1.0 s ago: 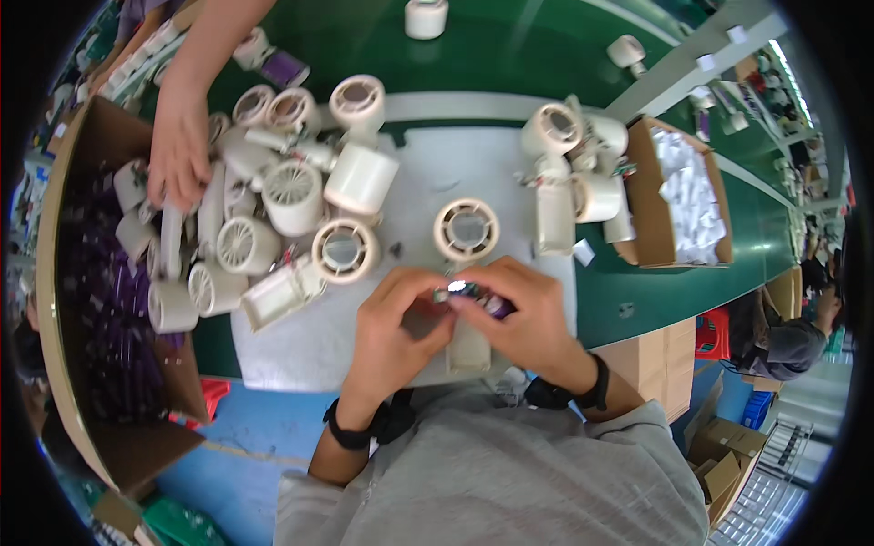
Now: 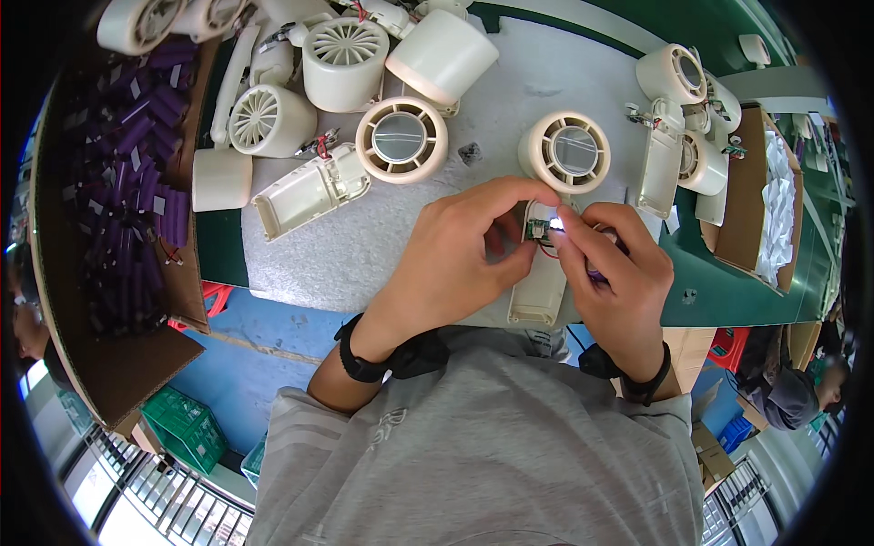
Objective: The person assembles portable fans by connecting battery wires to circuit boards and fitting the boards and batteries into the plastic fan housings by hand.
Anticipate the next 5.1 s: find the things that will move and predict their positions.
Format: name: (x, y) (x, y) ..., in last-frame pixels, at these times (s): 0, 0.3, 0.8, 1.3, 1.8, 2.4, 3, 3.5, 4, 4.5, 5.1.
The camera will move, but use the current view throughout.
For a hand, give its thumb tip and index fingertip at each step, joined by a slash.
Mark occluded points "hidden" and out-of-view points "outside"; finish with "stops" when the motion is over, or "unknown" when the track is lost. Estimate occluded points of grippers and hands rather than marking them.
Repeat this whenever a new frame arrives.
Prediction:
purple battery pack: (601, 265) (598, 260) (605, 269) (590, 253) (584, 253) (582, 252) (587, 256) (586, 253) (579, 321) (574, 346) (538, 313)
small green circuit board: (544, 228) (554, 226) (560, 238) (545, 229) (544, 229) (543, 226) (540, 229) (536, 225) (539, 231) (551, 235) (553, 238)
left hand: (528, 251)/(546, 201) (529, 242)/(561, 203) (531, 246)/(566, 222) (518, 240)/(551, 214) (515, 247)/(551, 216) (520, 245)/(545, 214) (517, 245)/(547, 220) (510, 248)/(541, 217) (507, 252)/(542, 217) (517, 257)/(548, 222) (520, 260)/(547, 226)
right hand: (562, 239)/(563, 217) (562, 237)/(568, 219) (575, 284)/(584, 220) (609, 255)/(611, 230) (598, 276)/(604, 266) (604, 276)/(610, 270) (625, 272)/(632, 259) (614, 285)/(620, 233) (591, 338)/(563, 256) (576, 400)/(549, 300) (538, 332)/(532, 287)

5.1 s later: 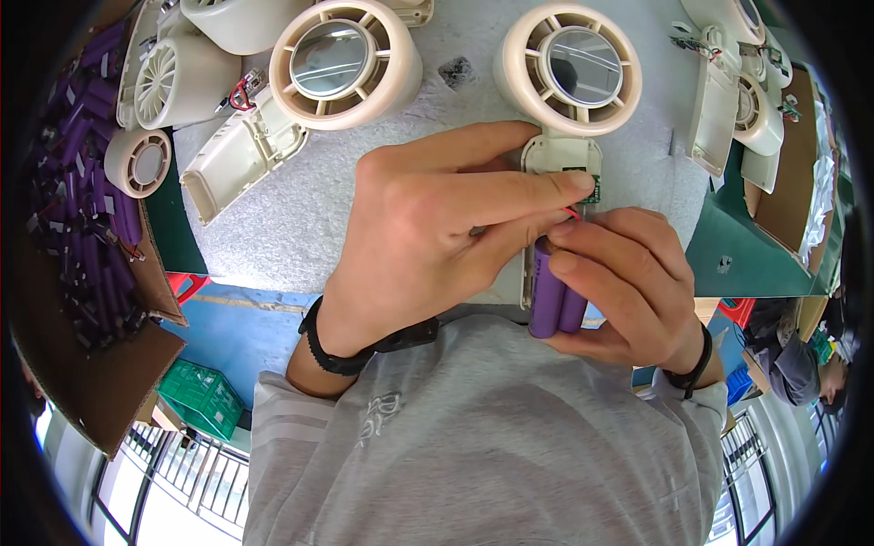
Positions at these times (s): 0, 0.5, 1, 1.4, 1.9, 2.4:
purple battery pack: (559, 288) (563, 274) (565, 269) (560, 265) (565, 259) (564, 251)
left hand: (534, 215)/(573, 172) (544, 221)/(573, 173) (532, 219)/(563, 181) (529, 212)/(566, 175) (527, 260)/(566, 174) (530, 259)/(572, 174)
right hand: (556, 308)/(552, 258) (553, 312)/(579, 249) (558, 310)/(579, 250) (564, 301)/(580, 242) (561, 297)/(590, 230) (564, 290)/(577, 184)

